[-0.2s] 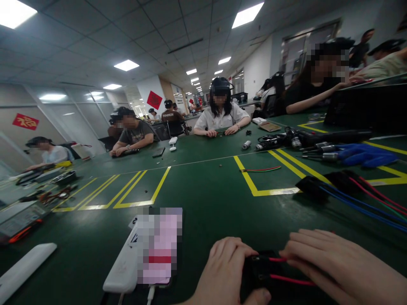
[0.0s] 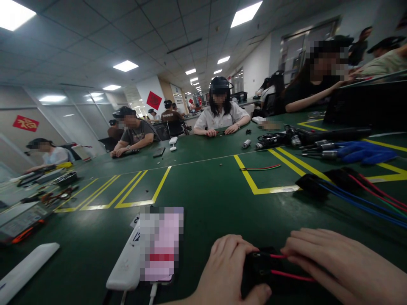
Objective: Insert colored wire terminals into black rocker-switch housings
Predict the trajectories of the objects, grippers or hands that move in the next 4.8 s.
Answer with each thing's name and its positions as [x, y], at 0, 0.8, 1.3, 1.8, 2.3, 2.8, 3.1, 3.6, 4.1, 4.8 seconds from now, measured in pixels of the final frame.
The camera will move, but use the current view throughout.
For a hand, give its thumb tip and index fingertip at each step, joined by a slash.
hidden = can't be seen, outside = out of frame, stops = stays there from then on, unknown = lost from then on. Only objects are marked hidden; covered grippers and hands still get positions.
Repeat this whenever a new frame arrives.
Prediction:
short red terminal wire: [282, 257] [281, 255] [281, 255] [282, 255] [283, 256] [284, 259] [285, 256] [284, 255] [287, 259] [272, 240]
left hand: [260, 298]/[259, 257] [259, 294]/[261, 258] [254, 289]/[260, 256] [256, 288]/[260, 256] [256, 288]/[261, 257] [256, 291]/[260, 257] [258, 289]/[260, 256] stops
right hand: [298, 249]/[284, 259] [298, 252]/[286, 262] [294, 253]/[287, 264] [294, 254]/[288, 266] [296, 253]/[291, 267] [296, 254]/[291, 268] [300, 250]/[287, 261] [297, 251]/[292, 262] [297, 255]/[298, 271] [294, 243]/[265, 234]

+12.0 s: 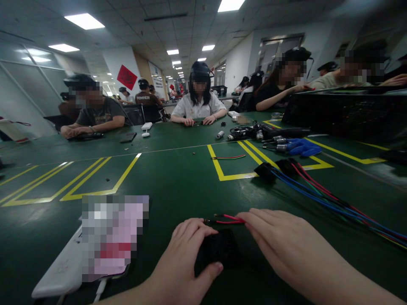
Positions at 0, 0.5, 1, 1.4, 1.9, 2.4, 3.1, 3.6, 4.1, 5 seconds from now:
black rocker-switch housing: [219, 249] [211, 233] [213, 237] [214, 213] [205, 175] stops
short red terminal wire: [234, 223] [226, 243] [218, 263] [207, 231] [204, 184] stops
short red terminal wire: [237, 219] [229, 241] [220, 267] [209, 229] [205, 182] stops
black switch housing with blue wires: [266, 174] [266, 174] [266, 174] [266, 174] [266, 174] [251, 181] [212, 253] [213, 253] [217, 254] [219, 253]
left hand: [211, 267]/[219, 239] [205, 245]/[212, 221] [205, 241]/[212, 220] [196, 231]/[193, 204] [197, 234]/[196, 206] [201, 243]/[202, 210] [223, 276]/[219, 236] [216, 275]/[220, 237] [213, 272]/[220, 240] [212, 269]/[221, 241]
right hand: [257, 226]/[238, 223] [248, 234]/[231, 235] [234, 259]/[217, 254] [219, 223]/[205, 212] [215, 180]/[211, 167] [275, 187]/[270, 182] [246, 232]/[246, 243] [257, 228]/[242, 237] unknown

